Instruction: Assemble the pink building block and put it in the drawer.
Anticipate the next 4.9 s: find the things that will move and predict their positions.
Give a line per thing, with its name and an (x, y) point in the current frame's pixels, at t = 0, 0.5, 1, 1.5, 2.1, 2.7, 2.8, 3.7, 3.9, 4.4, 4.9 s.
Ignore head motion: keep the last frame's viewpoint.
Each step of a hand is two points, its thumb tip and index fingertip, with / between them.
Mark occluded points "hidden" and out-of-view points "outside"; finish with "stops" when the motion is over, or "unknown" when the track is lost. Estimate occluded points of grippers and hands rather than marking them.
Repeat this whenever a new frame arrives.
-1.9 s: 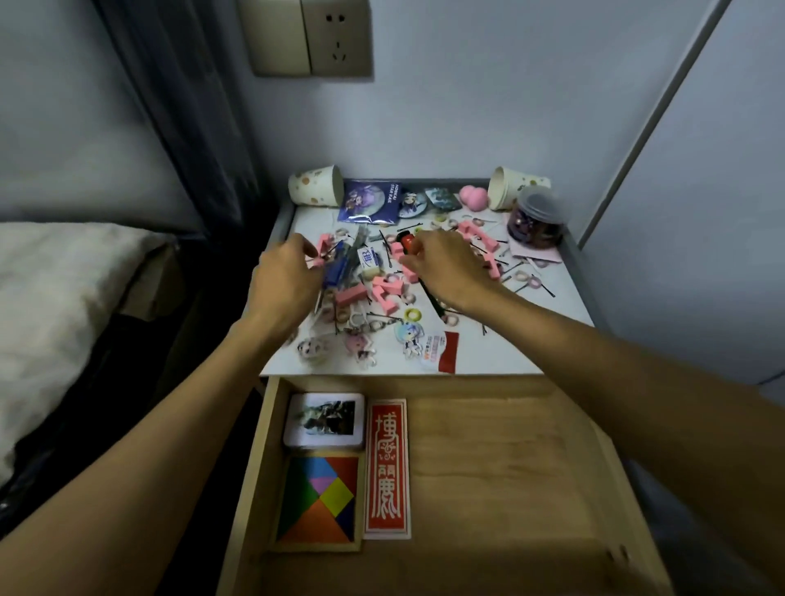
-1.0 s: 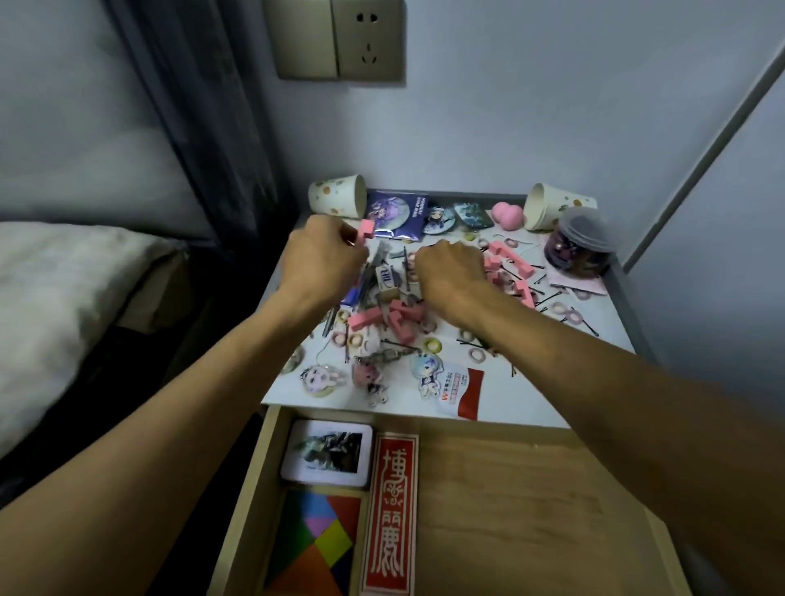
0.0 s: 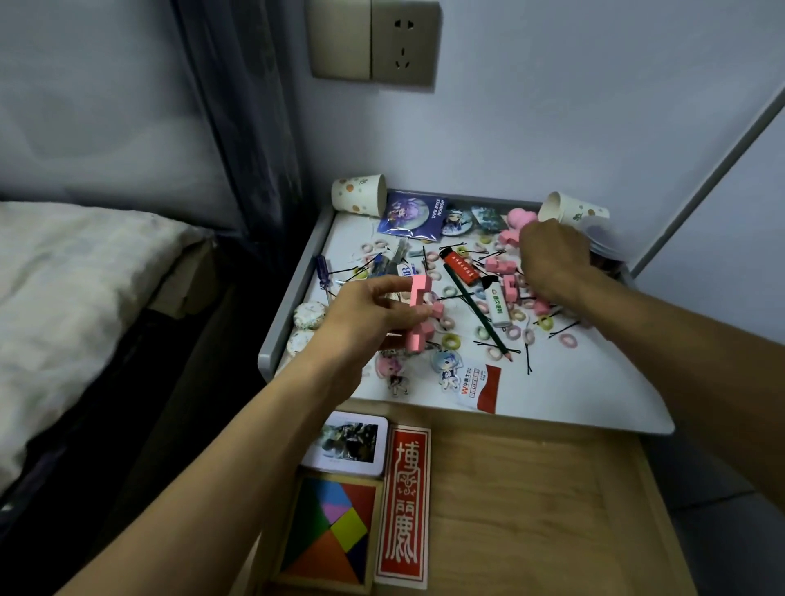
long pink notched block: (418, 312) (434, 385) (444, 388) (448, 390) (441, 372) (448, 379) (447, 384) (445, 393) (447, 391) (455, 389) (481, 419)
long pink notched block: hidden (461, 358) (454, 353) (462, 355) (456, 344) (461, 353) (460, 358) (460, 368) (459, 364) (467, 364) (493, 395)
long pink notched block: (506, 324) (489, 366) (477, 362) (487, 368) (492, 367) (507, 360) (506, 363) (501, 369) (501, 364) (512, 359) (477, 362)
left hand: (425, 316)/(426, 290) (444, 373)/(448, 340) (441, 353)/(441, 345) (445, 346)/(450, 329) (431, 329)/(431, 310) (429, 348)/(428, 338) (426, 353)/(427, 338) (432, 361)/(422, 356) (437, 363)/(429, 352) (432, 360)/(436, 347) (465, 390)/(469, 377)
right hand: (544, 241)/(523, 223) (469, 378)/(460, 369) (454, 373)/(448, 370) (461, 384)/(462, 372) (459, 381)/(461, 363) (476, 387)/(468, 356) (477, 392)/(467, 364) (474, 399)/(466, 370) (476, 396)/(468, 365) (492, 378)/(481, 361) (487, 369)/(474, 345)

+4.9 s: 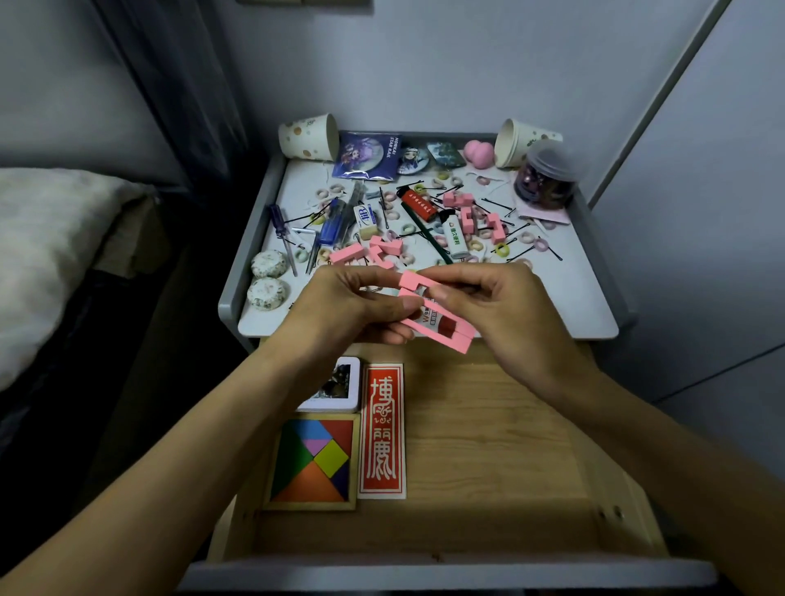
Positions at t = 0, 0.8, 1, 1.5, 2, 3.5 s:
long pink notched block: (433, 334) (433, 335) (434, 334) (431, 333) (419, 332) (329, 515)
long pink notched block: (443, 311) (441, 309) (443, 308) (441, 308) (429, 308) (327, 487)
long pink notched block: (429, 285) (430, 286) (432, 286) (431, 285) (429, 288) (328, 471)
left hand: (416, 308)/(419, 296) (414, 305)/(418, 298) (413, 305)/(417, 299) (414, 297)/(419, 296) (405, 292)/(411, 295) (267, 361)/(239, 358)
right hand: (437, 287)/(424, 267) (432, 292)/(429, 263) (431, 293)/(431, 265) (433, 291)/(431, 263) (426, 299)/(422, 262) (351, 495)/(338, 446)

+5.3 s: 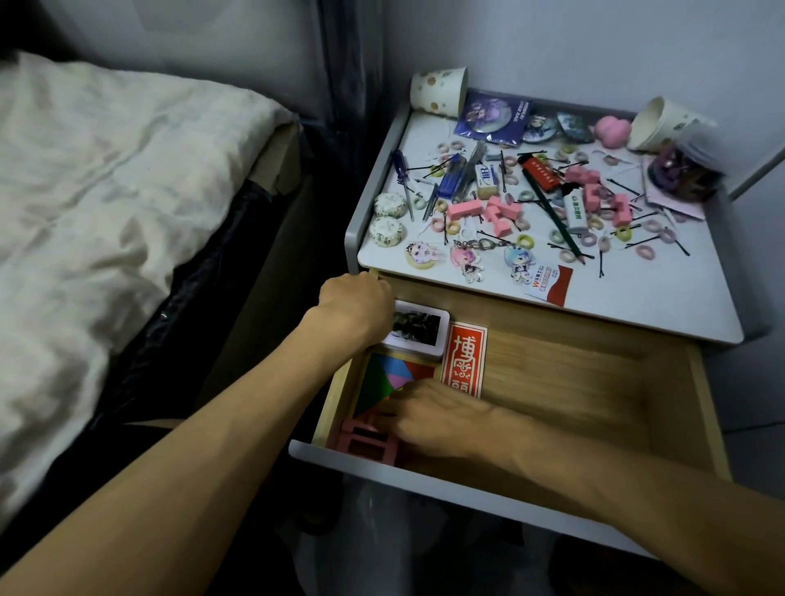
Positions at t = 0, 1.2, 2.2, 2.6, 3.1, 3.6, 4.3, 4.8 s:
short pink notched block: (465, 209) (456, 187) (525, 239) (556, 279) (552, 269) (551, 268) (553, 277) (548, 280)
short pink notched block: (504, 208) (511, 179) (596, 214) (621, 266) (620, 264) (616, 266) (620, 271) (625, 252)
short pink notched block: (498, 222) (498, 222) (546, 205) (567, 248) (570, 247) (569, 248) (569, 255) (565, 257)
left hand: (373, 298)/(366, 297) (461, 193)/(460, 189) (517, 223)/(520, 222) (549, 256)/(553, 252) (544, 241)/(547, 235) (542, 244)/(552, 227) (554, 260)/(550, 249) (547, 261)/(546, 252)
right hand: (405, 430)/(377, 413) (519, 193)/(510, 174) (552, 211)/(549, 223) (575, 257)/(573, 262) (572, 257)/(564, 241) (573, 258)/(576, 243) (573, 264)/(571, 255) (600, 252)/(600, 240)

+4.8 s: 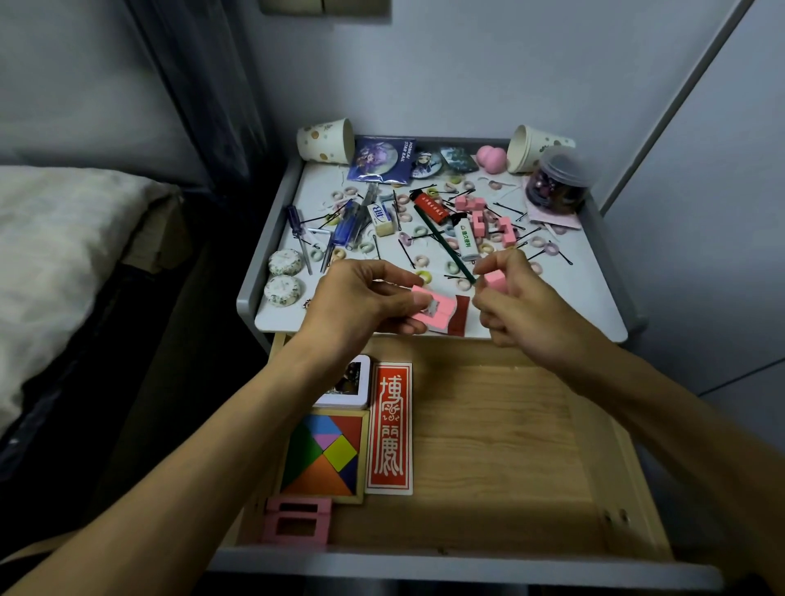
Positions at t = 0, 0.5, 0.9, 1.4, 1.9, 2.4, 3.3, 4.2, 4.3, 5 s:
short pink notched block: (429, 321) (434, 329) (441, 336) (434, 335) (418, 331) (404, 345) (348, 539) (327, 530) stops
short pink notched block: (493, 281) (476, 285) (456, 295) (444, 296) (428, 295) (413, 310) (352, 507) stops
short pink notched block: (438, 297) (443, 308) (452, 315) (442, 315) (426, 312) (410, 325) (356, 519) (355, 528) stops
left hand: (422, 303)/(421, 295) (428, 311)/(426, 303) (432, 318)/(433, 301) (424, 316)/(426, 305) (414, 314)/(417, 309) (399, 330)/(399, 324) (298, 388)/(277, 352) (283, 384)/(278, 358) (284, 383)/(278, 357) (358, 300)/(341, 298)
right hand: (470, 286)/(471, 273) (462, 290)/(456, 259) (443, 299)/(441, 285) (434, 309)/(434, 288) (424, 347)/(424, 285) (410, 358)/(415, 303) (370, 501)/(342, 482) (350, 506)/(326, 487) (350, 509)/(323, 492) (422, 357)/(407, 342)

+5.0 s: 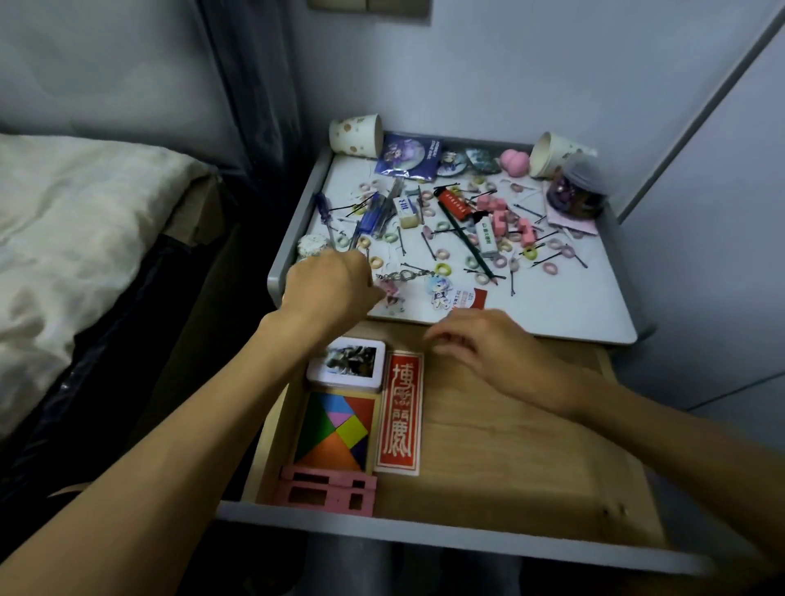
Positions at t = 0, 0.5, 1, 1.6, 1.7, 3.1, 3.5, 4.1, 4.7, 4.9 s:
short pink notched block: (526, 231) (526, 225) (535, 201) hidden hidden (508, 284) (511, 279) (520, 280) stops
short pink notched block: (499, 222) (499, 222) (499, 222) hidden hidden (470, 271) (478, 262) (479, 265) stops
short pink notched block: (492, 203) (492, 203) (499, 202) (472, 197) (473, 205) (456, 292) (461, 287) (466, 285) stops
left hand: (386, 282)/(370, 280) (487, 201)/(484, 192) (490, 200)/(483, 197) (483, 198)/(473, 191) (477, 205)/(473, 198) (453, 268)/(460, 266) (458, 266)/(460, 263) (449, 272)/(457, 264) (451, 276)/(460, 255) (451, 277)/(461, 256)
right hand: (443, 341)/(429, 326) (520, 230)/(527, 217) (534, 200)/(530, 196) (483, 209)/(514, 214) (484, 211)/(512, 217) (482, 270)/(464, 274) (474, 275)/(467, 262) (482, 276)/(476, 254) (483, 284)/(476, 259) (483, 286)/(474, 260)

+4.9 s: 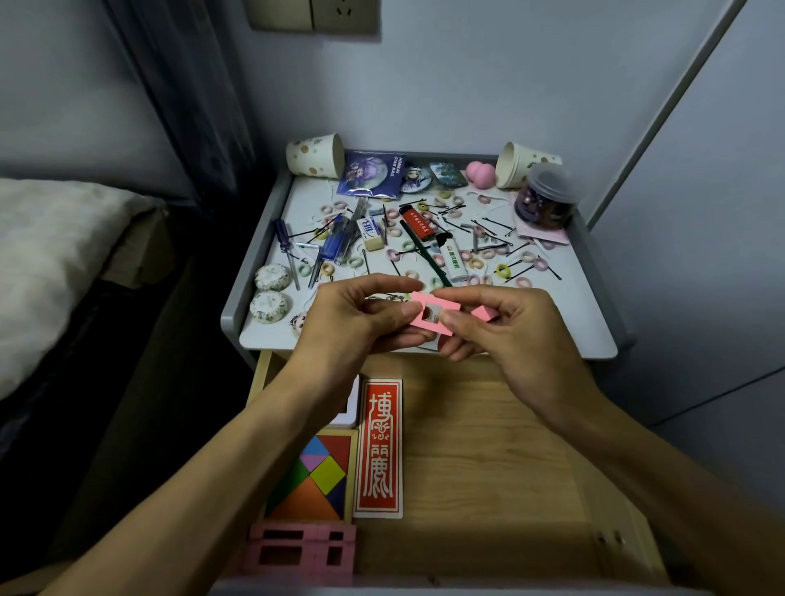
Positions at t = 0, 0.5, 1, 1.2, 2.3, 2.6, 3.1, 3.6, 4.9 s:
short pink notched block: (483, 313) (491, 307) (493, 322) (476, 302) (436, 310) (427, 311) (408, 334) (386, 368) (273, 529)
short pink notched block: (439, 301) (440, 306) (432, 315) (436, 324) (435, 329) (426, 329) (406, 350) (385, 383) (275, 543)
short pink notched block: (429, 324) (434, 330) (424, 338) (427, 347) (426, 350) (418, 351) (399, 371) (375, 404) (270, 565)
left hand: (410, 312)/(420, 287) (418, 316)/(419, 303) (414, 321)/(415, 312) (417, 328)/(417, 321) (418, 332)/(419, 322) (410, 333)/(411, 324) (385, 358)/(387, 349) (364, 391)/(369, 374) (268, 393)/(268, 386)
right hand: (445, 318)/(435, 289) (460, 301)/(446, 294) (483, 298)/(449, 295) (466, 305)/(446, 279) (427, 345)/(427, 295) (425, 369)/(422, 299) (402, 385)/(403, 326) (377, 420)/(381, 358) (286, 533)/(255, 510)

